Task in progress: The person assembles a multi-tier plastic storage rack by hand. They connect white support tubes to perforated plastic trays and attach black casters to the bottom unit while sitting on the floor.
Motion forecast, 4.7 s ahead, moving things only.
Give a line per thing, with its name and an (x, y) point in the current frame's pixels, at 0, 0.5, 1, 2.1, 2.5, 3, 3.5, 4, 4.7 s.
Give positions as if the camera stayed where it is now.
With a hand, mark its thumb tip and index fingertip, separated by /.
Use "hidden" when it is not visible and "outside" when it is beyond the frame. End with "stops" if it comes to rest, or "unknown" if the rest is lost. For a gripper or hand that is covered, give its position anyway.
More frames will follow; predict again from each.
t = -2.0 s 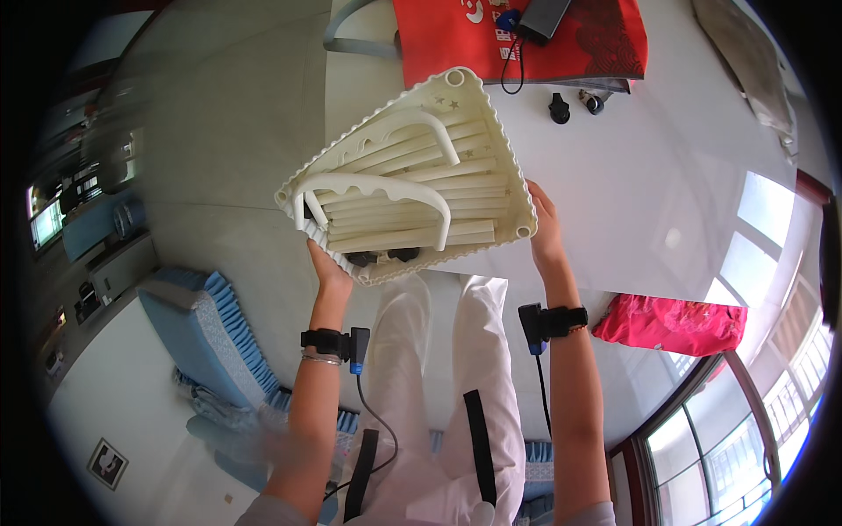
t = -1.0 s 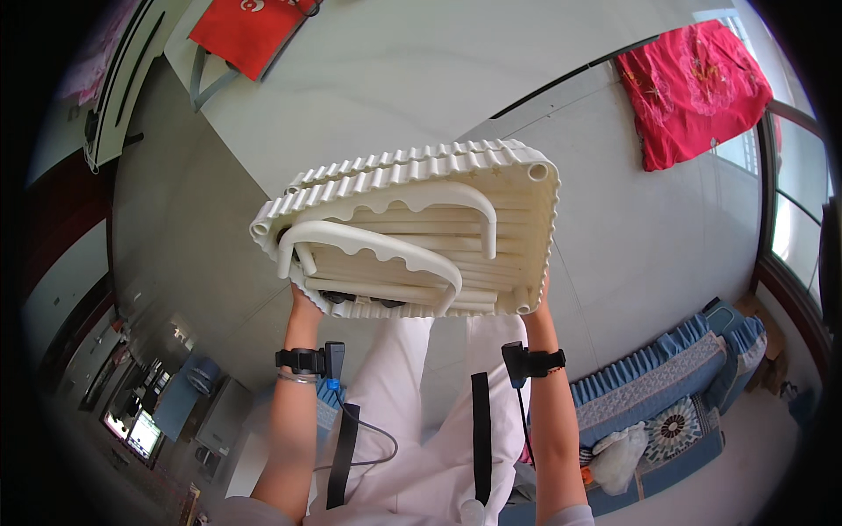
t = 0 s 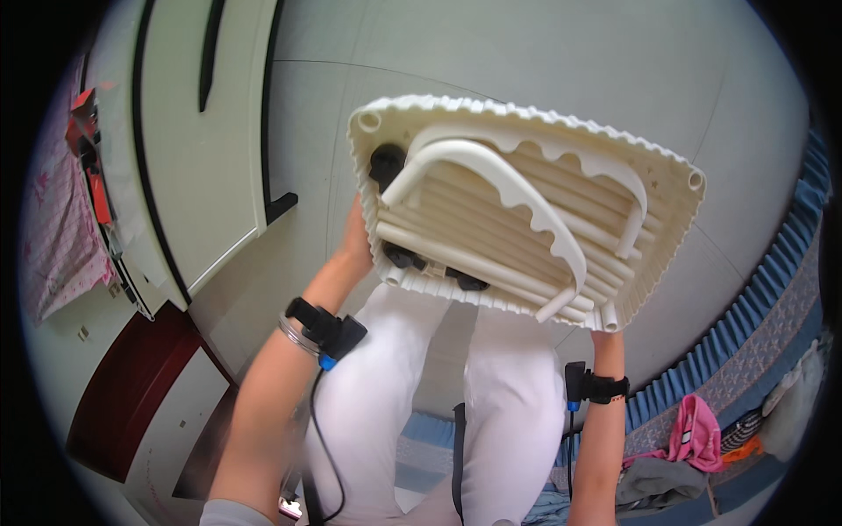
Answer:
cream plastic tray with rack parts: (516, 217) (532, 205) (553, 182) (553, 182) (553, 182) (553, 182) (542, 196) (629, 187) (646, 250)
empty star-perforated plastic tray: hidden hidden hidden hidden hidden hidden hidden (581, 221) (583, 204)
black caster with white stem: (467, 280) (474, 252) (485, 228) (485, 228) (485, 228) (485, 228) (480, 244) (575, 233) (625, 236)
left hand: (367, 179)/(389, 178) (415, 180)/(435, 179) (457, 257)/(452, 214) unknown
right hand: (594, 263)/(595, 250) (593, 280)/(598, 264) (649, 300)/(654, 293) outside (629, 308)/(622, 314) (660, 249)/(678, 239) (650, 276)/(662, 261) (710, 298)/(707, 286) (656, 307)/(654, 303)

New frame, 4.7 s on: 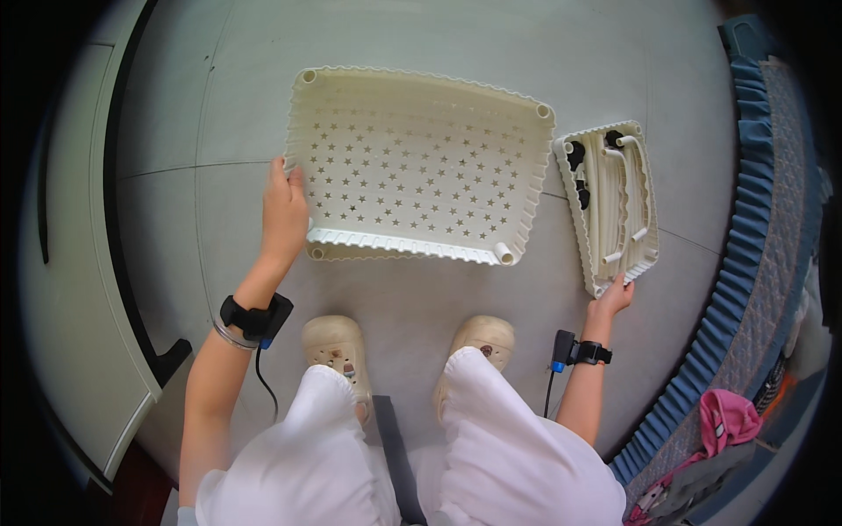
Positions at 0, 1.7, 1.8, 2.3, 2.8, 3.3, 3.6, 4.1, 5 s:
cream plastic tray with rack parts: (609, 206) (614, 192) (614, 192) (614, 192) (615, 192) (609, 185) (590, 239) (611, 238) (610, 245)
empty star-perforated plastic tray: (418, 167) (350, 274) stops
empty star-perforated plastic tray: hidden (566, 124) (620, 124) (516, 28) (607, 225) stops
empty star-perforated plastic tray: hidden (517, 186) (517, 186) (517, 186) (514, 152) (517, 94) (534, 196) (528, 208) (517, 219)
black caster with white stem: (583, 196) (585, 187) (585, 187) (585, 187) (590, 188) (585, 191) (564, 270) (593, 269) (608, 281)
left hand: (295, 167)/(291, 159) (422, 180)/(437, 163) (441, 150)/(448, 137) (410, 43)/(408, 35) (467, 211)/(490, 197) (468, 123)/(482, 115) (485, 228)/(496, 212) (477, 246)/(494, 231) (530, 343)/(549, 330)
right hand: (622, 272)/(621, 267) (562, 220)/(562, 214) (574, 222)/(574, 216) (594, 226)/(593, 220) (599, 227)/(604, 221) (597, 229)/(599, 223) (596, 302)/(596, 297) (615, 296)/(615, 292) (611, 299)/(617, 293)

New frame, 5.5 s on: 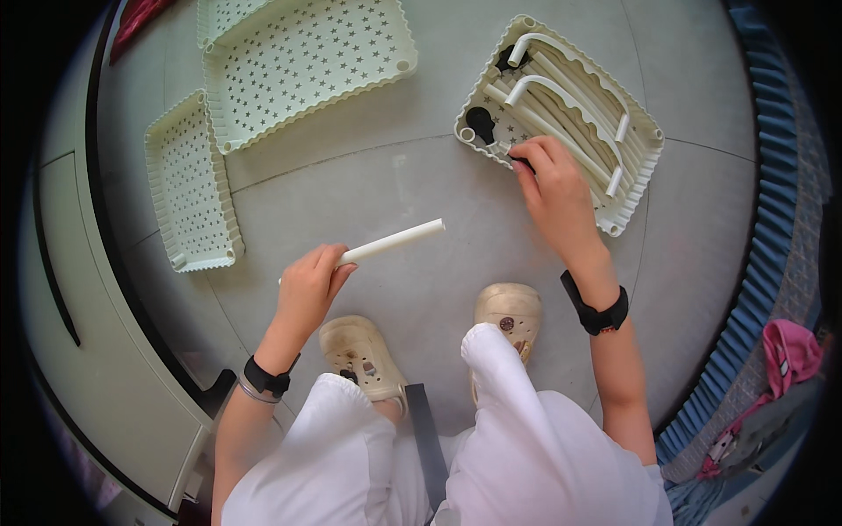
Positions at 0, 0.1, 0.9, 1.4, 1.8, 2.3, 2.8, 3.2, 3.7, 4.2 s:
white support tube: (364, 250) (365, 246) (387, 254) (414, 304) (413, 311) (415, 317) (416, 325) (413, 323) (379, 288) (377, 286)
black caster with white stem: (524, 163) (526, 157) (485, 211) (448, 257) (443, 271) (441, 281) (438, 285) (444, 277) (516, 282) (494, 288)
left hand: (354, 266)/(347, 251) (354, 261)/(346, 248) (367, 263)/(378, 231) (403, 302)/(449, 276) (406, 302)/(449, 294) (412, 304)/(454, 303) (416, 309)/(443, 308) (414, 312)/(432, 308) (392, 300)/(382, 265) (391, 298)/(380, 270)
right hand: (508, 172)/(512, 162) (521, 161)/(528, 150) (475, 192)/(472, 197) (432, 254)/(429, 246) (438, 267)/(430, 255) (436, 277)/(429, 263) (444, 289)/(429, 268) (445, 281)/(437, 260) (511, 259)/(512, 266) (489, 273)/(496, 274)

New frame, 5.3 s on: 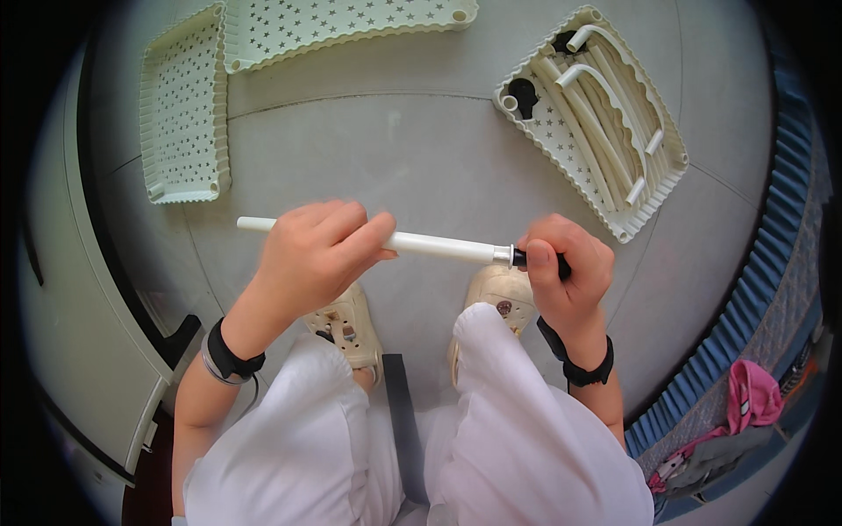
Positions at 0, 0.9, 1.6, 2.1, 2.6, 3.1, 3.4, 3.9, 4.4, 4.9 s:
white support tube: (368, 238) (236, 204) (279, 215) (300, 224) (297, 223) (305, 225) (309, 225) (316, 178) (360, 126) (353, 142)
black caster with white stem: (533, 259) (518, 240) (481, 227) (471, 267) (470, 265) (460, 264) (459, 250) (474, 226) (507, 214) (514, 219)
left hand: (391, 253)/(378, 230) (273, 200)/(276, 174) (325, 206)/(334, 182) (399, 271)/(424, 224) (402, 261)/(429, 217) (400, 261)/(411, 228) (401, 250)/(418, 215) (373, 247)/(401, 227) (289, 162)/(275, 155) (291, 169)/(287, 160)
right hand: (516, 239)/(526, 248) (485, 251)/(496, 224) (448, 234)/(453, 208) (425, 275)/(430, 235) (430, 270)/(438, 243) (424, 267)/(433, 243) (437, 265)/(435, 231) (448, 247)/(451, 201) (480, 223)/(497, 191) (483, 222)/(504, 199)

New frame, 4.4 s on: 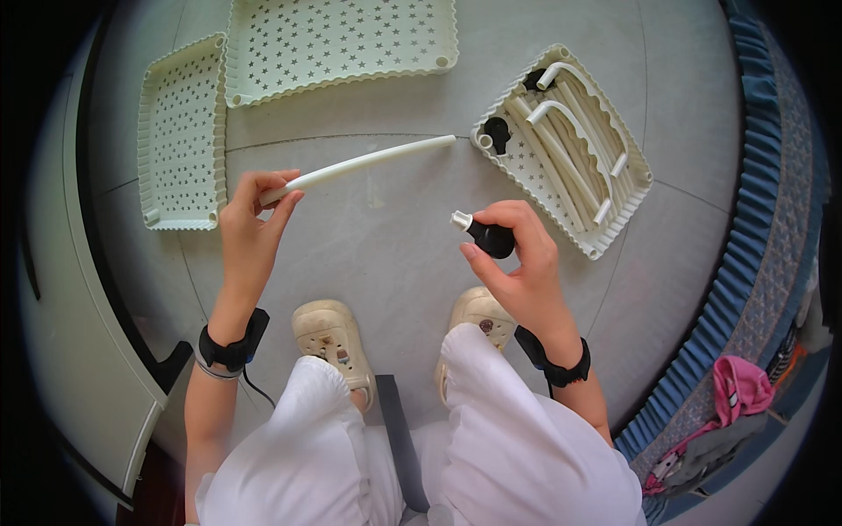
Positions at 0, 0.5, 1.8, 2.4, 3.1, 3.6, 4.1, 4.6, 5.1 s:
cream plastic tray with rack parts: (563, 149) (563, 149) (561, 148) (540, 144) (456, 202) (445, 217) (441, 217) stops
white support tube: (358, 162) (347, 174) (381, 245) (351, 211) (301, 243) stops
black caster with white stem: (491, 237) (497, 241) (487, 166) (505, 208) (437, 282) (539, 222) (547, 228) (539, 232) (526, 237)
left hand: (294, 194)/(282, 187) (291, 200)/(287, 191) (367, 260)/(364, 243) (342, 239)/(339, 218) (368, 240)/(358, 211) (355, 231)/(346, 196) (252, 139)/(232, 107) (214, 119)/(198, 106) (240, 95)/(235, 100)
right hand: (468, 246)/(481, 218) (470, 245)/(487, 224) (478, 176)/(479, 160) (473, 206)/(481, 181) (428, 281)/(413, 268) (519, 211)/(522, 207) (527, 216)/(531, 212) (518, 219)/(523, 212) (510, 227)/(512, 219)

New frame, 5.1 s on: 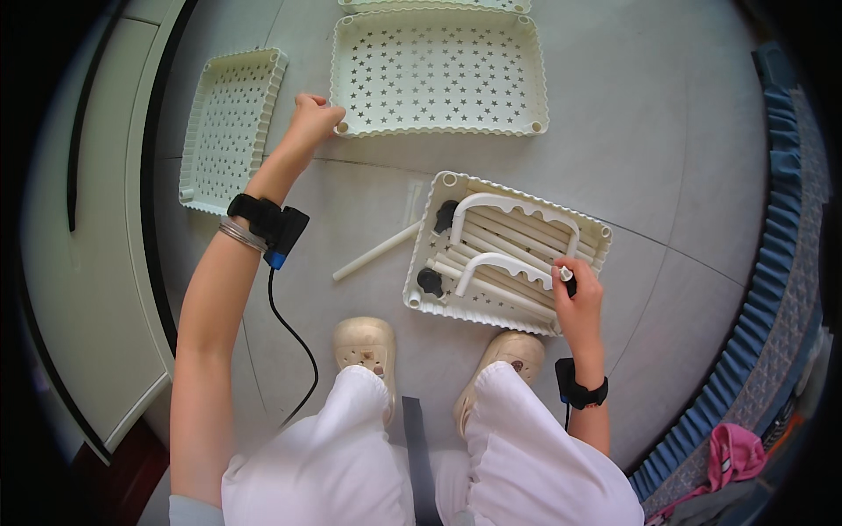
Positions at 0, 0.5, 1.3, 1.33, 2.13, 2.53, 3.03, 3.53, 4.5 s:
cream plastic tray with rack parts: (505, 252) (508, 251) (505, 270) stops
empty star-perforated plastic tray: (439, 74) (428, 66) (457, 110) (462, 111) (485, 85) (497, 77) (496, 93) (515, 100) hidden
black caster with white stem: (568, 280) (564, 280) (624, 268) (631, 269) (586, 174) (572, 181) (543, 171) (584, 182) (561, 162)
left hand: (337, 103)/(327, 105) (342, 72)/(341, 75) (546, 25)/outside (558, 26)/outside (531, 8)/outside (557, 8)/outside (548, 18)/outside (583, 13)/outside unknown
right hand: (556, 269)/(559, 263) (547, 271)/(552, 264) (601, 257)/(612, 244) (602, 255)/(612, 241) (522, 160)/(557, 138) (509, 170)/(550, 147) (533, 127)/(558, 169) (524, 181)/(548, 139) (518, 164)/(540, 137)

